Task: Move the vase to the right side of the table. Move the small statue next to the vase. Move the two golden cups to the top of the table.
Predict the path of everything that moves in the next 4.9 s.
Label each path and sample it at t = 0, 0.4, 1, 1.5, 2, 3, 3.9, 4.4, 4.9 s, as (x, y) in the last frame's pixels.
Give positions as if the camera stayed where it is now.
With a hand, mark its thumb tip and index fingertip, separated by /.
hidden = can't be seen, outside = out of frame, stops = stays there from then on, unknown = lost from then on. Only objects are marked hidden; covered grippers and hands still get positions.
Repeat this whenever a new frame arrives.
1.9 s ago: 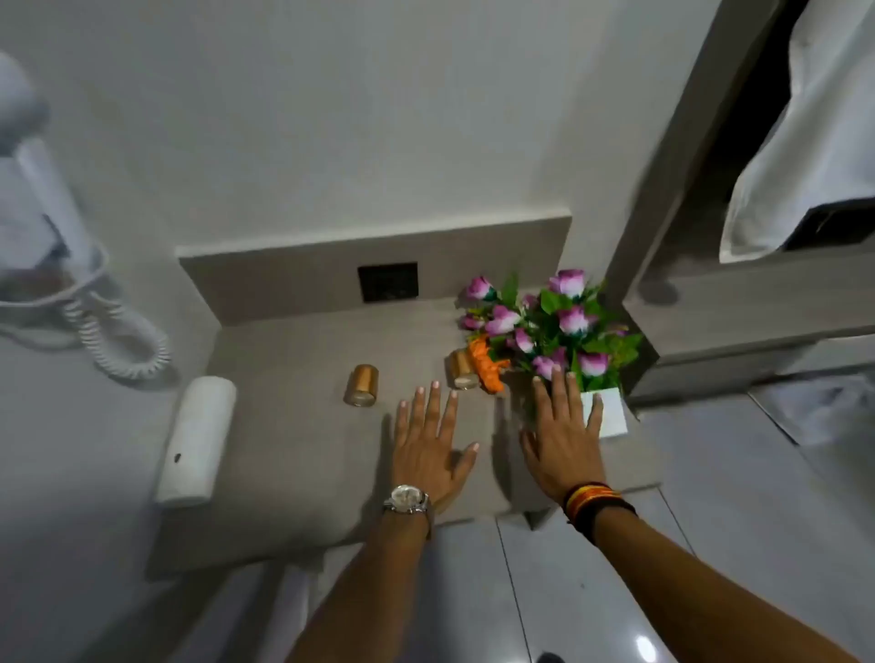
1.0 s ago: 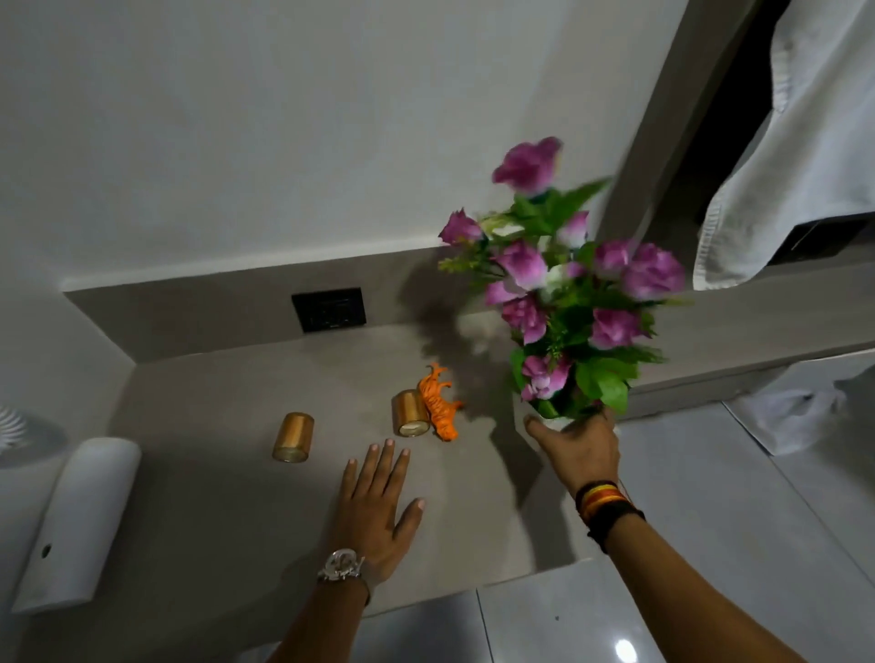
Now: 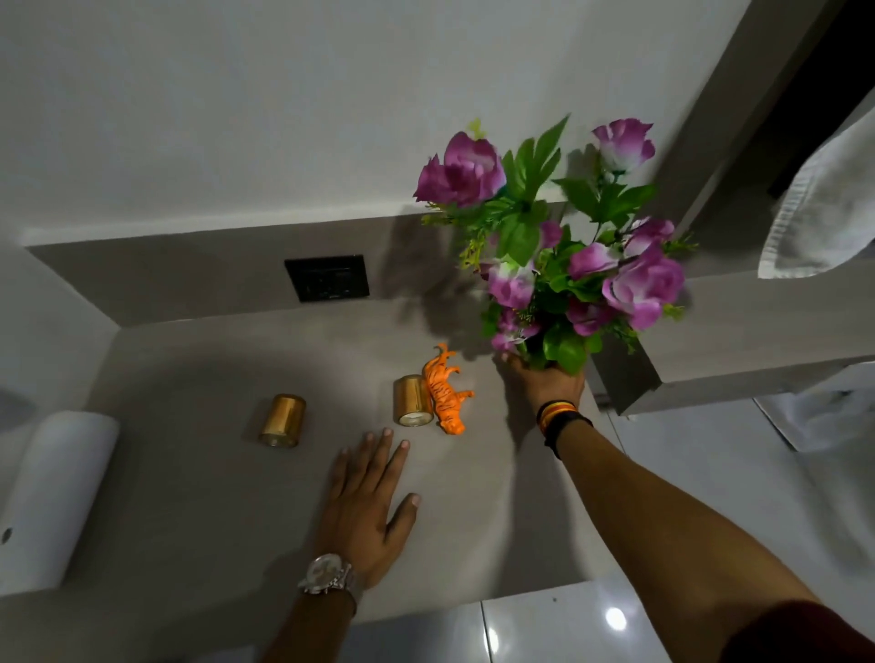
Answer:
white vase with purple flowers: (558, 271) (553, 253) (555, 252) (555, 252) (555, 250) (537, 251) stops
small orange animal statue: (444, 391) (444, 391) (442, 389) (457, 334) stops
golden candle cup: (413, 399) (413, 399) (413, 399) (413, 399) (413, 399) (435, 375) (391, 333) stops
golden candle cup: (283, 420) (283, 420) (283, 420) (283, 420) (283, 420) (283, 420) (283, 420) (275, 413) (283, 335)
left hand: (412, 494)/(404, 442) (412, 495)/(403, 442) (411, 495)/(400, 442) (390, 485)/(382, 436) (389, 486)/(382, 435) (351, 497)/(346, 447) (338, 495)/(333, 446) (226, 498)/(216, 455) (240, 480)/(226, 436)
right hand: (505, 353)/(545, 339) (502, 334)/(543, 322) (444, 424)/(458, 413) (454, 342)/(459, 358) (503, 328)/(546, 323) (408, 386)/(432, 364) (355, 395)/(377, 368) (231, 429)/(292, 405) (252, 342)/(294, 310)

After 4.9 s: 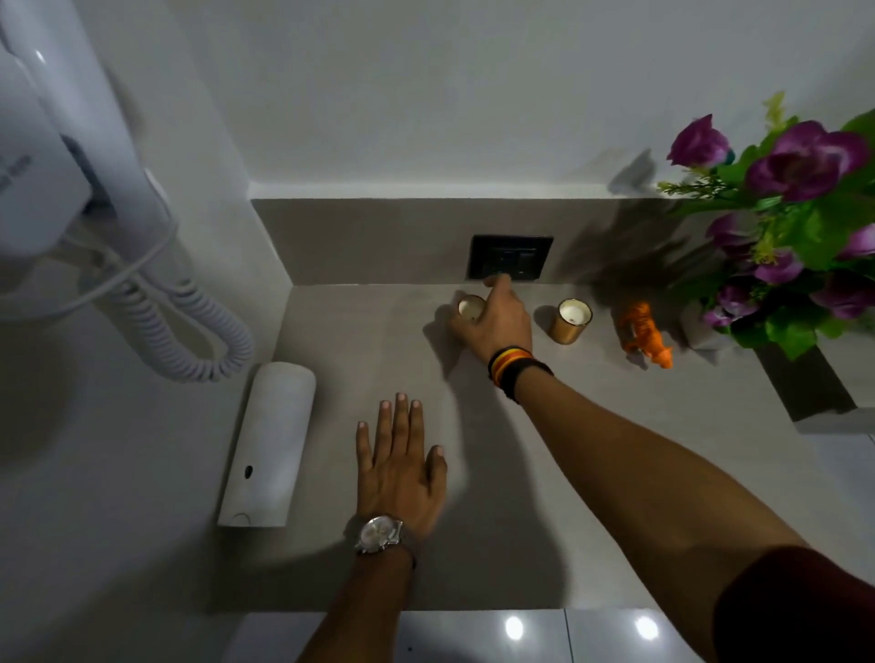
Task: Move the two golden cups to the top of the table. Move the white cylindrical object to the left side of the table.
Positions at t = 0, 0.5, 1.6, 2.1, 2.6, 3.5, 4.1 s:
white cylindrical air freshener: (268, 444) (268, 444) (297, 429) (345, 315) (327, 294) (298, 258) (298, 258)
left hand: (435, 451)/(413, 405) (435, 449)/(413, 402) (338, 477)/(275, 463) (379, 302)/(292, 284) (377, 320)/(323, 317) (365, 320)/(309, 319) (428, 441)/(407, 402)
right hand: (449, 315)/(486, 287) (456, 340)/(492, 300) (501, 491)/(519, 442) (469, 443)/(489, 402) (468, 443)/(488, 402) (469, 443)/(489, 401) (477, 365)/(505, 335)

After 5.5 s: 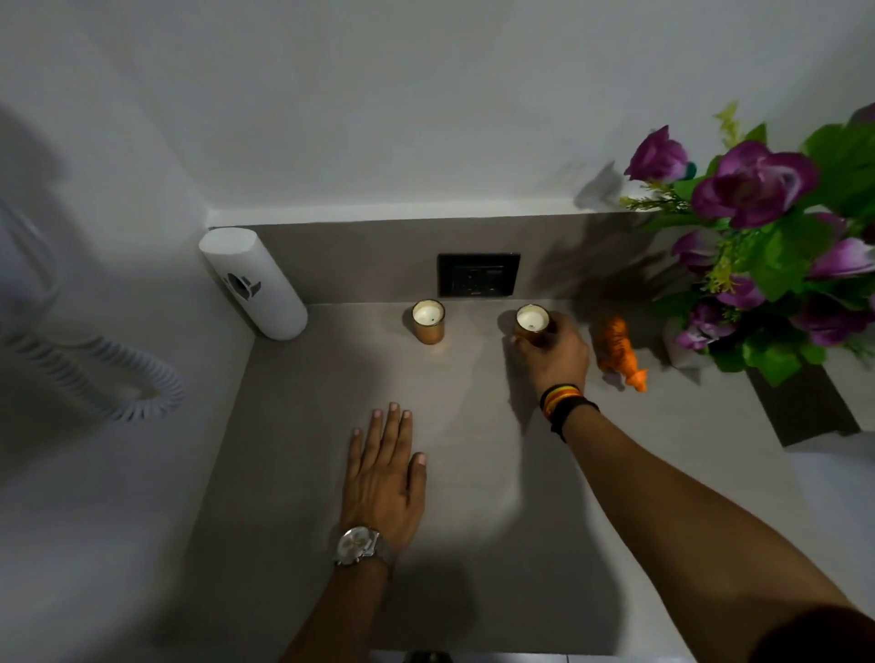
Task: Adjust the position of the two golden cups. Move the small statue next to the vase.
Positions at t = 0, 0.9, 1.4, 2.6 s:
left hand: (414, 455)/(403, 412) (413, 455)/(403, 411) (414, 455)/(404, 411) (455, 463)/(438, 419)
right hand: (513, 340)/(537, 321) (450, 345)/(450, 348) (443, 347)/(441, 347) (622, 360)/(635, 372)

